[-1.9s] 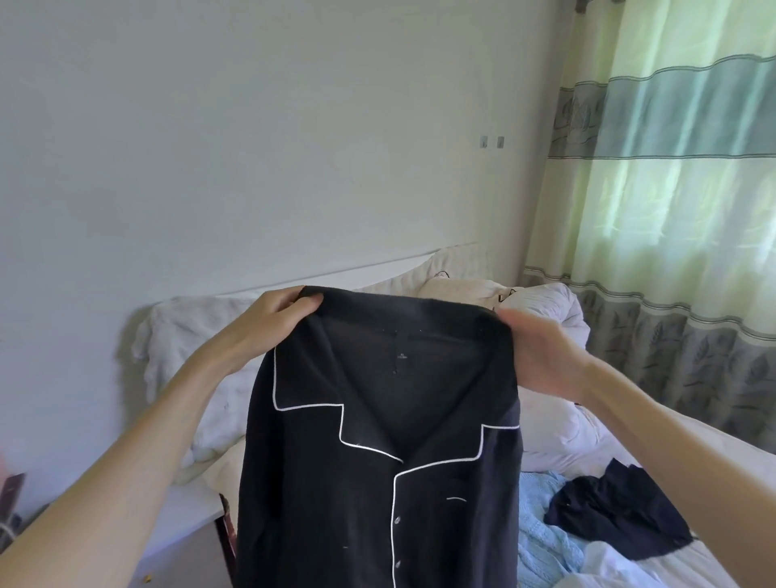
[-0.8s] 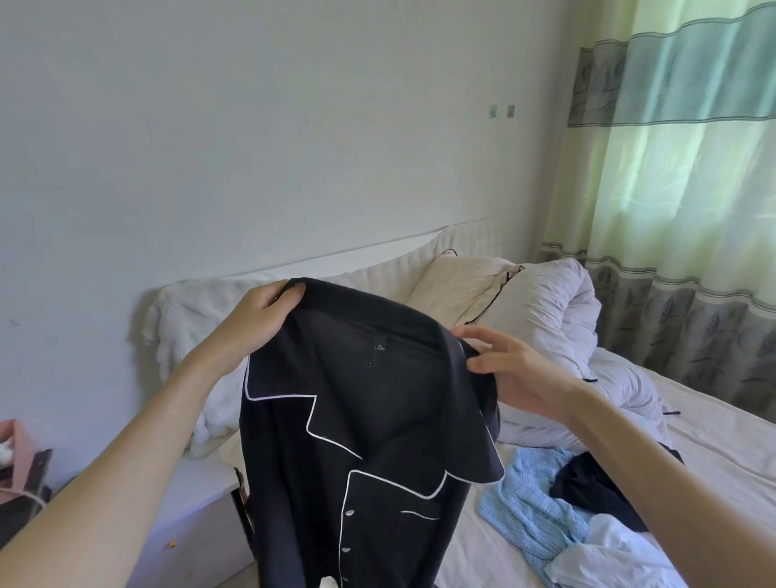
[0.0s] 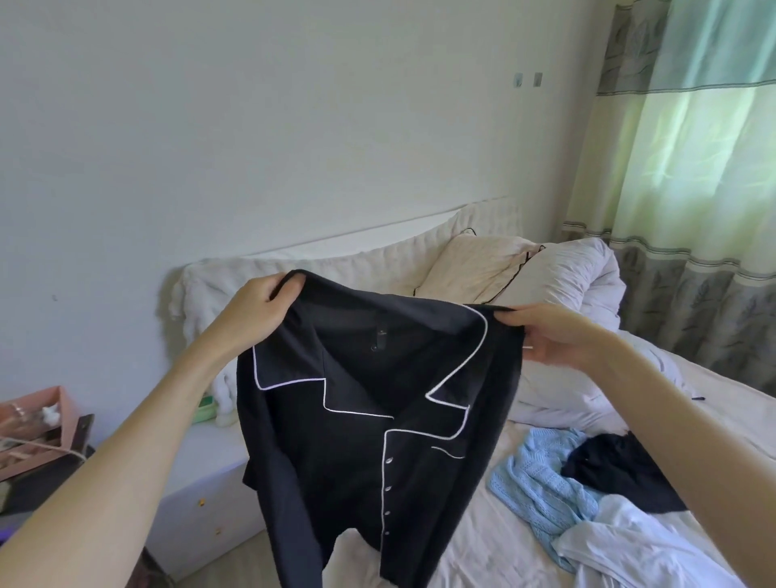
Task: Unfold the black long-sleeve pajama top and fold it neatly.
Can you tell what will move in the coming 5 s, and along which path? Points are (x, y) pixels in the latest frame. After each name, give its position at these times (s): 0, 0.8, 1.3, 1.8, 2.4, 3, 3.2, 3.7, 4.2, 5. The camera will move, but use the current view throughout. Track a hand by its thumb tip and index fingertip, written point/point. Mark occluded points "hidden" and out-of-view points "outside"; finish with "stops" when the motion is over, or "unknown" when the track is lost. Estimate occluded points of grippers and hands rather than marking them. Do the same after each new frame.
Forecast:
black pajama top with white piping: (373, 449) outside outside (432, 500) (439, 506) (434, 511) (436, 511) (435, 500) (434, 519) (410, 513)
left hand: (300, 275)/(302, 302) (315, 399)/(323, 420) (245, 324)/(252, 340) (377, 350)/(375, 354) (413, 384)/(406, 389) (411, 405)/(409, 406) (412, 403)/(414, 405) (389, 430)/(386, 418) (344, 470)/(336, 464) (292, 484)/(292, 479)
right hand: (492, 319)/(479, 319) (578, 457)/(575, 464) (696, 452)/(722, 477) (513, 382)/(520, 385) (490, 415)/(495, 417) (477, 438)/(478, 444) (482, 423)/(483, 429) (460, 426)/(459, 422) (385, 511)/(392, 490) (347, 521)/(358, 495)

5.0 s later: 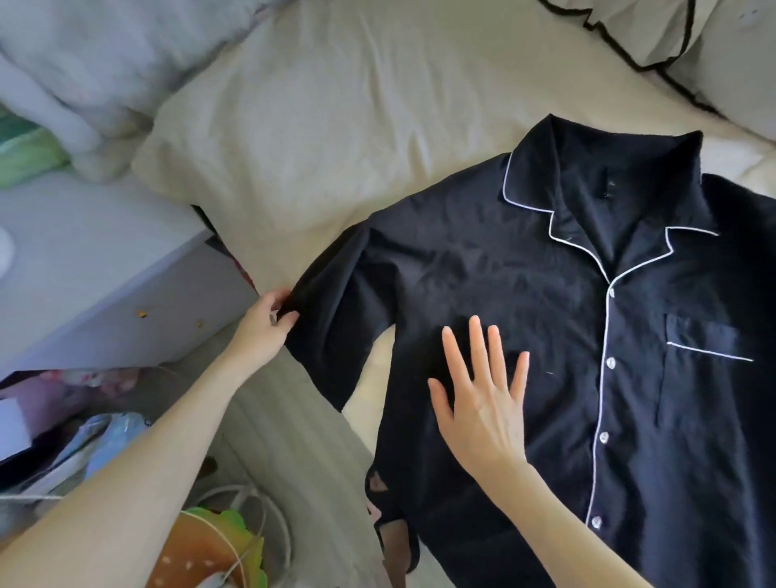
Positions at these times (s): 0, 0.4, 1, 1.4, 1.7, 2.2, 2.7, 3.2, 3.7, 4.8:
black pajama top with white piping: (588, 382) (584, 390) (653, 439) (677, 467) (676, 462) (656, 445) (637, 445) (656, 435) (602, 368) (617, 390)
left hand: (298, 308)/(293, 291) (265, 279)/(267, 279) (546, 427)/(523, 365) (523, 369)/(502, 355) outside (593, 536)/(550, 501) (549, 516)/(525, 480) (445, 367)/(438, 357) (403, 353)/(391, 355) (377, 406)/(369, 397)
right hand: (437, 385)/(452, 336) (440, 374)/(446, 337) (665, 523)/(693, 476) (669, 517)/(661, 488) outside outside outside (605, 287)/(601, 278) (494, 173)/(504, 170) (561, 358)/(587, 323)

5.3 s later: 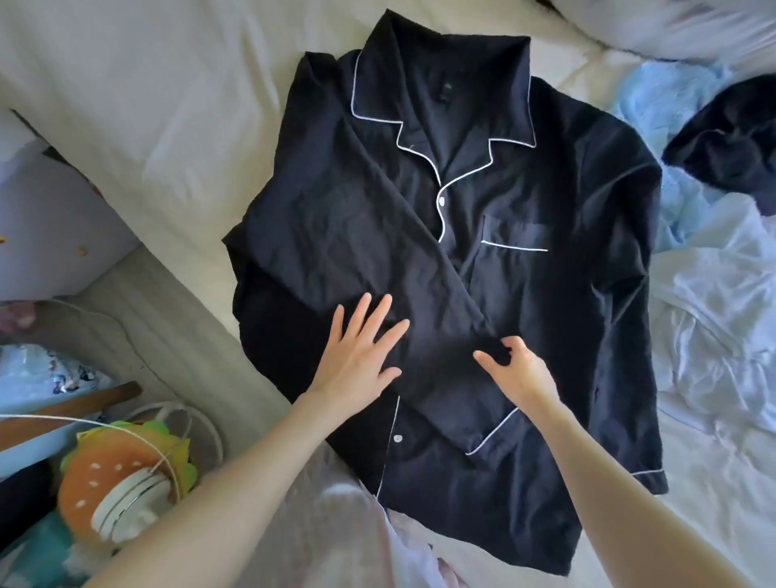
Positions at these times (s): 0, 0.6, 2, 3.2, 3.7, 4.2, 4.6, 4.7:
black pajama top with white piping: (449, 297) (438, 295) (439, 298) (488, 280) (492, 275) (491, 273) (492, 277) (478, 285)
left hand: (399, 365)/(405, 315) (481, 452)/(493, 410) (451, 296)/(438, 256) (559, 173)/(568, 165) (555, 134)/(569, 131) (572, 123)/(592, 115) (506, 189)/(508, 176) (470, 233)/(473, 221)
right hand: (477, 352)/(501, 343) (635, 447)/(664, 439) (555, 353)/(530, 357) (621, 288)/(604, 284) (567, 284)/(581, 284) (617, 271)/(605, 263) (573, 330)/(572, 327) (541, 348)/(535, 349)

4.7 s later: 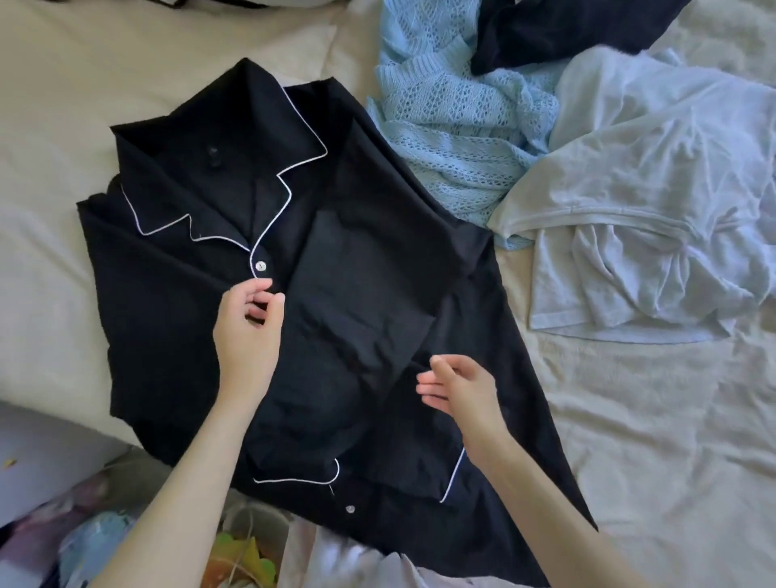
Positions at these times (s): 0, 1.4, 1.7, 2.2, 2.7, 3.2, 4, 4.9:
black pajama top with white piping: (315, 339) (309, 371) (295, 381) (306, 379) (312, 405) (302, 430) (224, 572) (234, 241)
left hand: (276, 295)/(273, 281) (212, 502)/(201, 481) (155, 433)/(141, 423) (238, 530)/(237, 523) outside outside outside outside
right hand: (433, 358)/(427, 361) (326, 503)/(342, 517) (294, 479)/(288, 438) (383, 525)/(382, 481) (551, 514)/(575, 494) (589, 576)/(588, 562) (640, 518)/(637, 543) outside

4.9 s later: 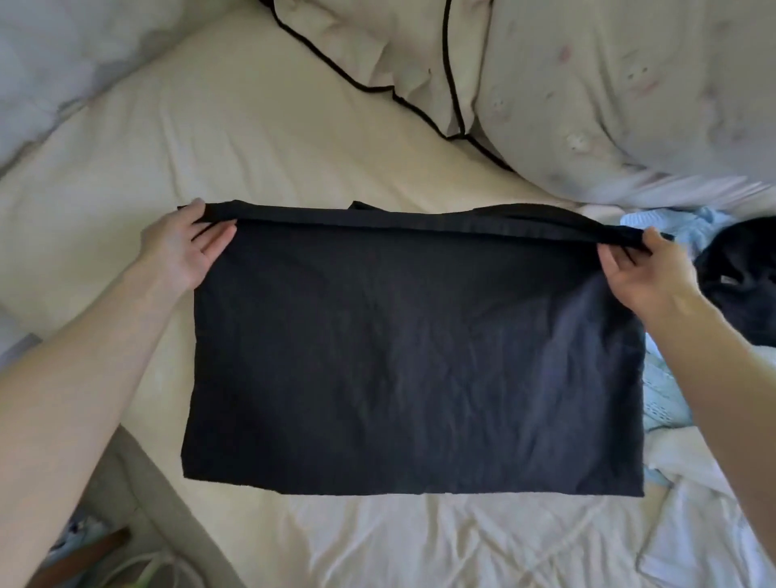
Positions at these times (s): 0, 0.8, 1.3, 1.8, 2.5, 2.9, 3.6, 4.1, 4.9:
left hand: (206, 203)/(210, 207) (360, 244)/(342, 196) (341, 276)/(349, 275) (343, 246)/(325, 274) (376, 204)/(410, 206) (313, 281)/(352, 251) (286, 231)/(295, 215) (317, 316)/(312, 276) (209, 441)/(210, 456)
right hand: (642, 229)/(626, 226) (439, 218)/(467, 198) (448, 235)/(452, 235) (431, 242)/(457, 273) (429, 232)/(419, 231) (460, 277)/(453, 247) (460, 280)/(463, 285) (468, 341)/(475, 308) (425, 449)/(430, 409)

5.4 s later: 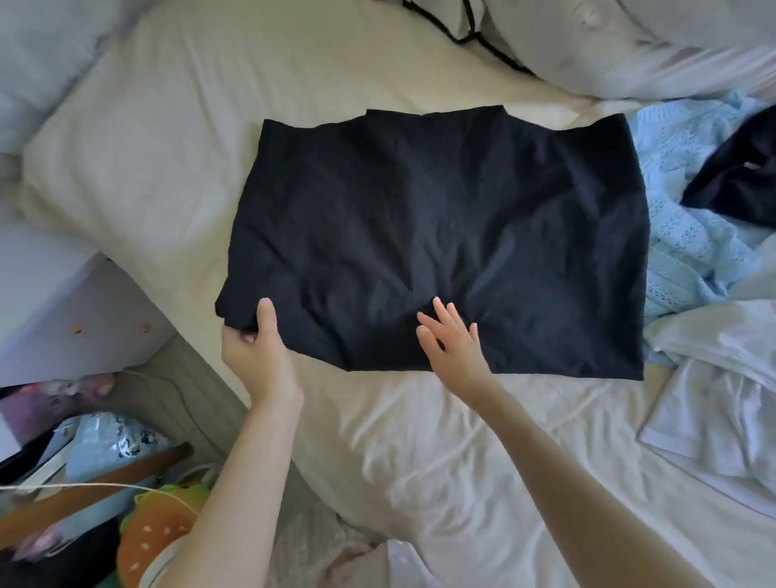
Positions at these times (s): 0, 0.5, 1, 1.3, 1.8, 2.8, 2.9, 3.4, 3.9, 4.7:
black pajama top with white piping: (439, 245) (534, 247) (554, 246) (547, 246) (526, 314) (530, 320) (523, 318) (517, 318) (474, 313) (477, 347)
left hand: (267, 300)/(255, 292) (552, 371)/(577, 331) (441, 374)/(498, 328) (468, 370)/(505, 327) (419, 411)/(474, 383) (467, 257)/(436, 244) (459, 272)/(430, 258) (448, 277)/(424, 277) (390, 273)/(382, 270) (374, 300)/(369, 291)
right hand: (423, 324)/(421, 309) (645, 303)/(602, 311) (653, 308)/(656, 325) (637, 321)/(638, 339) (600, 437)/(598, 433) (649, 292)/(633, 309) (621, 290)/(622, 290) (585, 315)/(584, 310) (580, 302)/(555, 323) (582, 342)/(576, 334)

